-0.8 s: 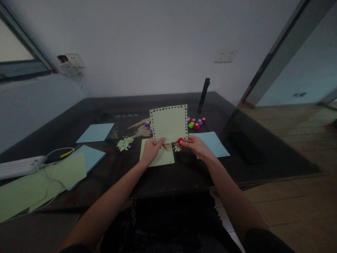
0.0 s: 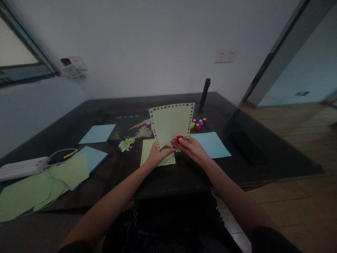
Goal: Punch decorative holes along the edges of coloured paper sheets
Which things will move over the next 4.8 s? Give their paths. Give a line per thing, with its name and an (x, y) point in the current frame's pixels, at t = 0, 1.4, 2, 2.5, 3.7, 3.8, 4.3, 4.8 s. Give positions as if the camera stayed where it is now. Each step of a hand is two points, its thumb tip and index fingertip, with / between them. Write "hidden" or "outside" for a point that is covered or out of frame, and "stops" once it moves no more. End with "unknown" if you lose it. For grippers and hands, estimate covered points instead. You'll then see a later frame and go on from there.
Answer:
light green punched paper sheet: (172, 125) (155, 125) (156, 125) (154, 124) (160, 128) (161, 128) (166, 130) (175, 131)
red craft punch: (180, 140) (183, 138) (192, 137) (185, 137) (213, 122) (212, 124) (206, 124) (207, 126)
left hand: (174, 150)/(172, 141) (164, 138)/(168, 145) (165, 138)/(169, 146) (164, 138)/(168, 144) (167, 141)/(169, 150) (167, 142)/(169, 151) (170, 144)/(171, 154) (170, 144)/(170, 148)
right hand: (180, 140)/(177, 139) (186, 134)/(182, 137) (192, 131)/(187, 138) (181, 139)/(181, 137) (208, 123)/(210, 121) (208, 125)/(209, 123) (203, 123)/(203, 121) (184, 132)/(183, 131)

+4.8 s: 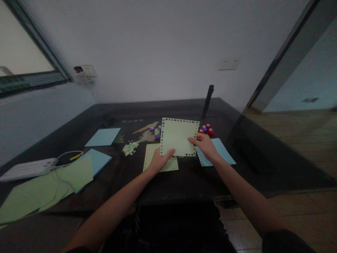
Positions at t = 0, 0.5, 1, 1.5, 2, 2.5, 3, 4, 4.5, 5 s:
light green punched paper sheet: (179, 137) (187, 138) (215, 142) (213, 152) (213, 152) (213, 153) (213, 152) (212, 149) stops
left hand: (174, 149)/(173, 153) (173, 147)/(172, 148) (201, 149)/(203, 141) (201, 156)/(202, 151) (201, 156)/(201, 151) (202, 153)/(199, 144) (203, 154)/(201, 142) (226, 166)/(226, 162) (226, 162)/(226, 163) (224, 161)/(225, 162)
right hand: (188, 138)/(187, 137) (199, 137)/(200, 137) (226, 141)/(226, 137) (223, 148)/(223, 145) (223, 149)/(222, 145) (226, 147)/(225, 142) (225, 147)/(224, 143) (232, 163)/(229, 162) (231, 158)/(229, 159) (230, 164)/(229, 163)

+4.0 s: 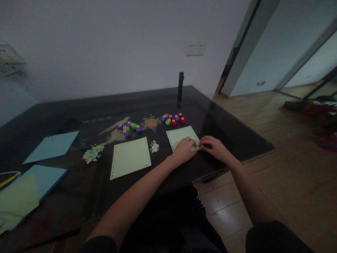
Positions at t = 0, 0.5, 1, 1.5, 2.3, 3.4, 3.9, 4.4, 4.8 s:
left hand: (196, 152)/(197, 147) (196, 148)/(196, 149) (194, 147)/(195, 148) (195, 147)/(195, 148) (195, 147)/(195, 148) (166, 166)/(172, 164) (119, 143)/(123, 141) (127, 155)/(125, 142) (126, 153)/(123, 143)
right hand: (201, 148)/(199, 148) (200, 144)/(198, 145) (199, 149)/(199, 148) (200, 147)/(198, 148) (200, 147)/(198, 149) (159, 142)/(158, 144) (158, 143)/(159, 143) (144, 145)/(144, 137) (145, 143)/(143, 138)

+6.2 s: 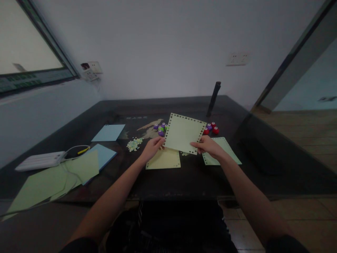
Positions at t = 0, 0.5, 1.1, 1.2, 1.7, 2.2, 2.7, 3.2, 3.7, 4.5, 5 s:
light green punched paper sheet: (184, 134) (193, 125) (193, 124) (194, 123) (195, 121) (195, 120) (194, 120) (190, 122) stops
purple craft punch: hidden (159, 132) (169, 133) (179, 140) (183, 142) stops
left hand: (165, 141)/(166, 145) (166, 134)/(160, 132) (174, 137)/(173, 132) (182, 143)/(181, 137) (186, 143)/(185, 139) (186, 143)/(185, 140) (186, 143)/(184, 140) (187, 143)/(186, 143) stops
right hand: (190, 144)/(193, 147) (194, 140)/(195, 140) (194, 138)/(195, 139) (195, 136)/(195, 138) (193, 137)/(194, 138) (193, 136)/(194, 139) (192, 137)/(193, 139) (189, 140)/(191, 143) stops

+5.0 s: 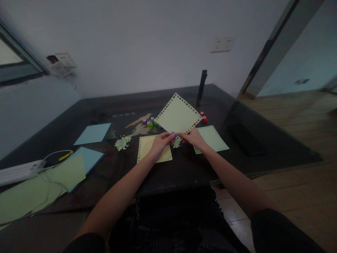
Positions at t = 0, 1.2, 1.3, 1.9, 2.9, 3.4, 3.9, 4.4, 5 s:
light green punched paper sheet: (178, 116) (179, 116) (179, 116) (180, 117) (180, 116) (183, 115) (190, 112) (188, 112) (195, 107)
left hand: (175, 135)/(176, 136) (175, 135)/(177, 135) (175, 135)/(177, 136) (177, 135)/(177, 136) (176, 134)/(177, 136) (177, 135)/(176, 133) (178, 143)/(179, 134) (173, 146)/(179, 136) (175, 135)/(176, 132)
right hand: (178, 134)/(179, 133) (178, 134)/(179, 132) (178, 134)/(179, 132) (178, 134)/(177, 129) (178, 134)/(178, 131) (179, 133)/(180, 130) (183, 128)/(185, 128) (182, 129)/(185, 129) (189, 122)/(190, 121)

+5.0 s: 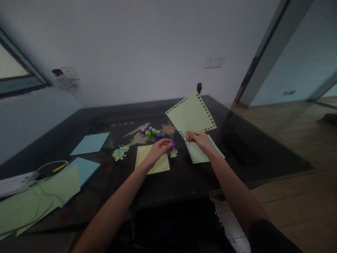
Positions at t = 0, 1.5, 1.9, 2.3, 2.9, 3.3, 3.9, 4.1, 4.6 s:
light green punched paper sheet: (191, 117) (207, 123) (197, 130) (200, 138) (204, 147) stops
purple craft punch: (172, 145) (182, 127) (183, 128) (183, 129) stops
left hand: (173, 144)/(173, 141) (183, 130)/(183, 127) (184, 134)/(184, 136) (187, 143)/(186, 136) (190, 152)/(189, 143) (190, 152)/(190, 148) (191, 154)/(191, 153) (191, 154)/(192, 153) (182, 150)/(182, 151)
right hand: (186, 132)/(187, 130) (216, 132)/(213, 131) (210, 136)/(207, 136) (213, 136)/(213, 135) (215, 145)/(216, 145) (215, 146)/(217, 146) (215, 146)/(217, 146) (215, 147)/(217, 146) (216, 142)/(217, 142)

